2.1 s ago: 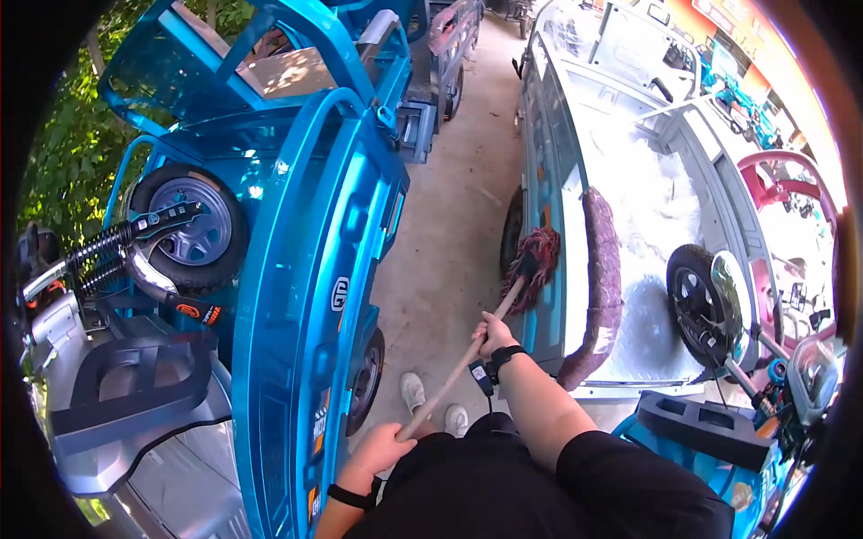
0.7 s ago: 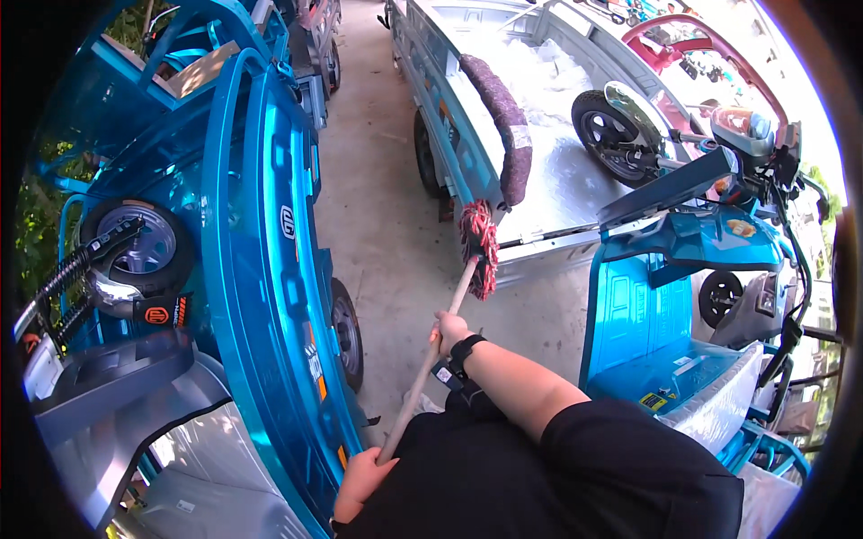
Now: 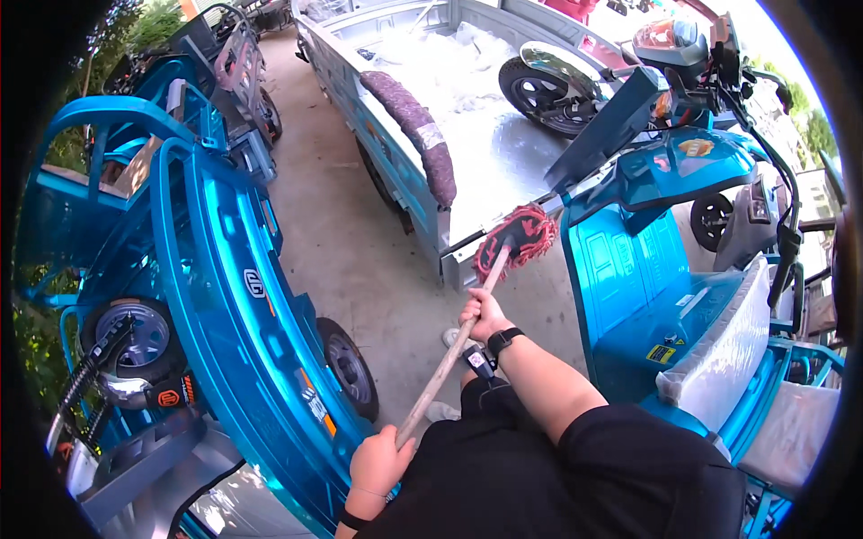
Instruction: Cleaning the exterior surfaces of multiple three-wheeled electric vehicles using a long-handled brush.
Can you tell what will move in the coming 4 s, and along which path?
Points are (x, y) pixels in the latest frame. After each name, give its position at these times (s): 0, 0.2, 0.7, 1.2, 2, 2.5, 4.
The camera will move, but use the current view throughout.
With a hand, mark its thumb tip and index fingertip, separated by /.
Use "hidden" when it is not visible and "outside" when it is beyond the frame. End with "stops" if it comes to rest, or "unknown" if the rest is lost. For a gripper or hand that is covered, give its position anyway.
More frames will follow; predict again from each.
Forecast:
long-handled red mop brush: (485, 291) (488, 256) (480, 214) (500, 134) (495, 194) (490, 223) (476, 180)
left hand: (411, 442)/(394, 444) (431, 411)/(422, 401) (468, 318)/(449, 300) (496, 198)/(484, 189) (454, 296)/(447, 275) (437, 325)/(430, 307) (535, 299)/(535, 298)
right hand: (470, 289)/(478, 299) (483, 241)/(488, 254) (462, 236)/(462, 245) (494, 193)/(487, 200) (493, 247)/(485, 260) (457, 261)/(456, 269) (496, 247)/(495, 251)

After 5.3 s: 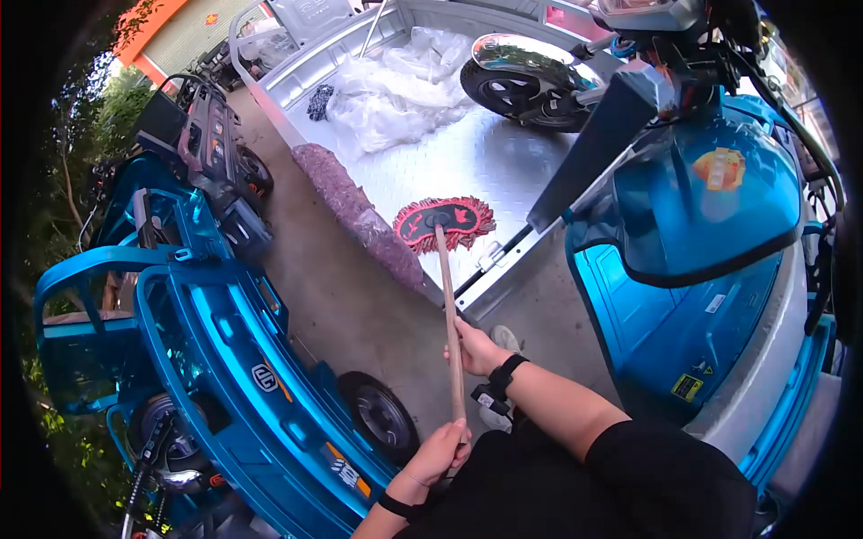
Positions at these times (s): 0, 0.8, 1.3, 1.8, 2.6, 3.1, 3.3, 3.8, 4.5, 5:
long-handled red mop brush: (446, 283) (507, 289) (478, 350) (483, 355) (454, 322) (466, 291) (456, 310) (456, 368) (488, 362) (490, 298)
left hand: (462, 417)/(470, 434) (494, 407)/(494, 408) (459, 484)/(454, 478) (472, 486)/(471, 479) (459, 441)/(459, 437) (484, 357)/(479, 360) (483, 404)/(476, 401) (459, 491)/(454, 487) (474, 486)/(469, 481) (469, 439)/(467, 433)
right hand: (456, 317)/(446, 335) (515, 283)/(507, 298) (484, 348)/(477, 366) (487, 349)/(481, 367) (471, 311)/(474, 317) (459, 253)/(459, 258) (460, 288)/(465, 294) (461, 363)/(463, 373) (485, 359)/(485, 367) (481, 320)/(481, 331)

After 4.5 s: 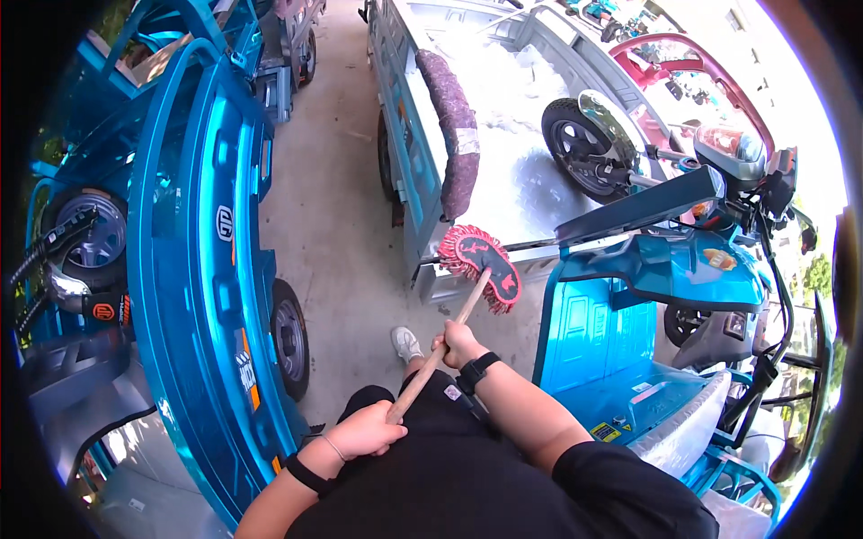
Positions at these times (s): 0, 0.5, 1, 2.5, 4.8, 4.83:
long-handled red mop brush: (462, 318) (486, 268) (479, 197) (517, 205) (439, 326) (437, 330)
left hand: (405, 432)/(399, 425) (424, 378)/(421, 372) (457, 293)/(453, 291) (473, 289)/(468, 286) (368, 458)/(356, 451) (368, 464)/(355, 457)
right hand: (447, 320)/(442, 328) (458, 286)/(453, 295) (459, 218)/(457, 226) (497, 236)/(487, 242) (439, 325)/(441, 330) (436, 330)/(438, 335)

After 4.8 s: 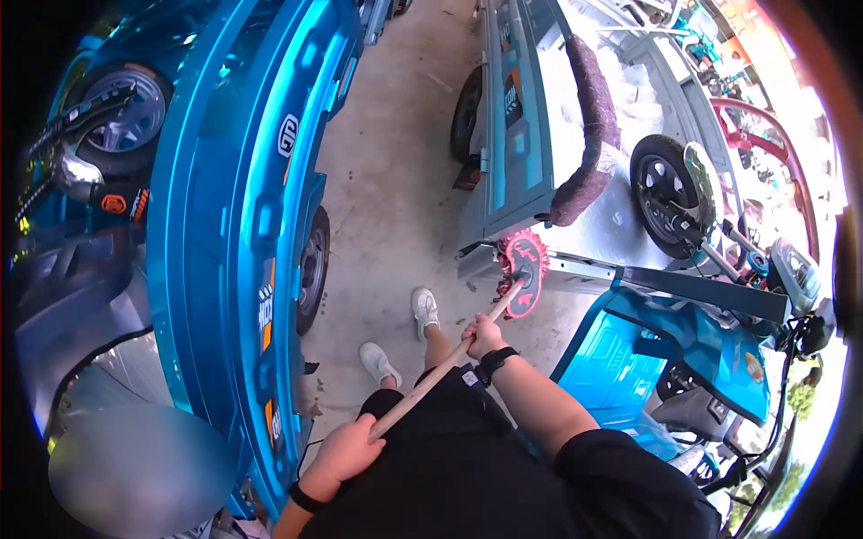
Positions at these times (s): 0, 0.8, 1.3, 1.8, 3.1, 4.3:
long-handled red mop brush: (488, 321) (420, 312) (460, 285) (447, 264) (466, 158) (467, 152)
left hand: (382, 443)/(370, 432) (332, 503)/(337, 498) (347, 454)/(341, 458) (373, 431)/(355, 438) (402, 330)/(379, 332) (385, 309)/(362, 314)
right hand: (477, 314)/(478, 320) (386, 351)/(393, 344) (438, 295)/(445, 295) (430, 279)/(435, 280) (459, 156)/(465, 164) (457, 158)/(461, 165)

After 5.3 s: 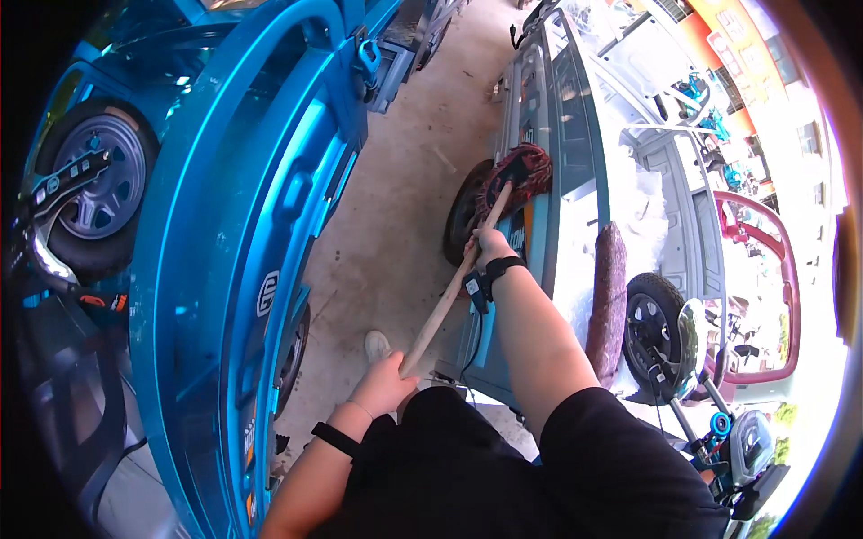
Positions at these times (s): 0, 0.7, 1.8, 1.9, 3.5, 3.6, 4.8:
long-handled red mop brush: (483, 236) (427, 423) (486, 200) (487, 195) (318, 446) (315, 444) (347, 263)
left hand: (416, 376)/(405, 369) outside/(316, 535) (431, 325)/(423, 318) (433, 316)/(425, 308) outside outside (346, 463)/(335, 467)
right hand: (474, 231)/(474, 234) (401, 429)/(400, 428) (484, 197)/(484, 201) (485, 190)/(485, 195) (301, 458)/(324, 470) (296, 461)/(321, 473) (317, 262)/(336, 273)

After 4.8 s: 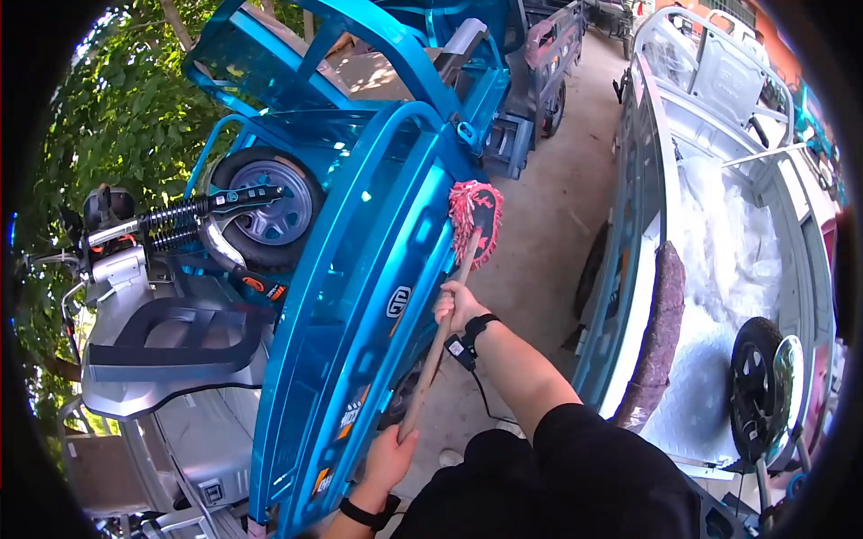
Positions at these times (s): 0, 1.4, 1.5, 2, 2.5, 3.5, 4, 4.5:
long-handled red mop brush: (457, 286) (369, 286) (380, 271) (386, 381) (379, 448) (283, 528) outside (242, 519)
left hand: (414, 435)/(404, 440) (352, 493)/(359, 497) (366, 479)/(370, 480) outside outside outside unknown
right hand: (439, 287)/(453, 298) (363, 283)/(372, 292) (373, 267)/(382, 277) (362, 413)/(370, 413) (388, 412)/(398, 420) (281, 522)/(281, 526) outside (235, 529)/(240, 536)

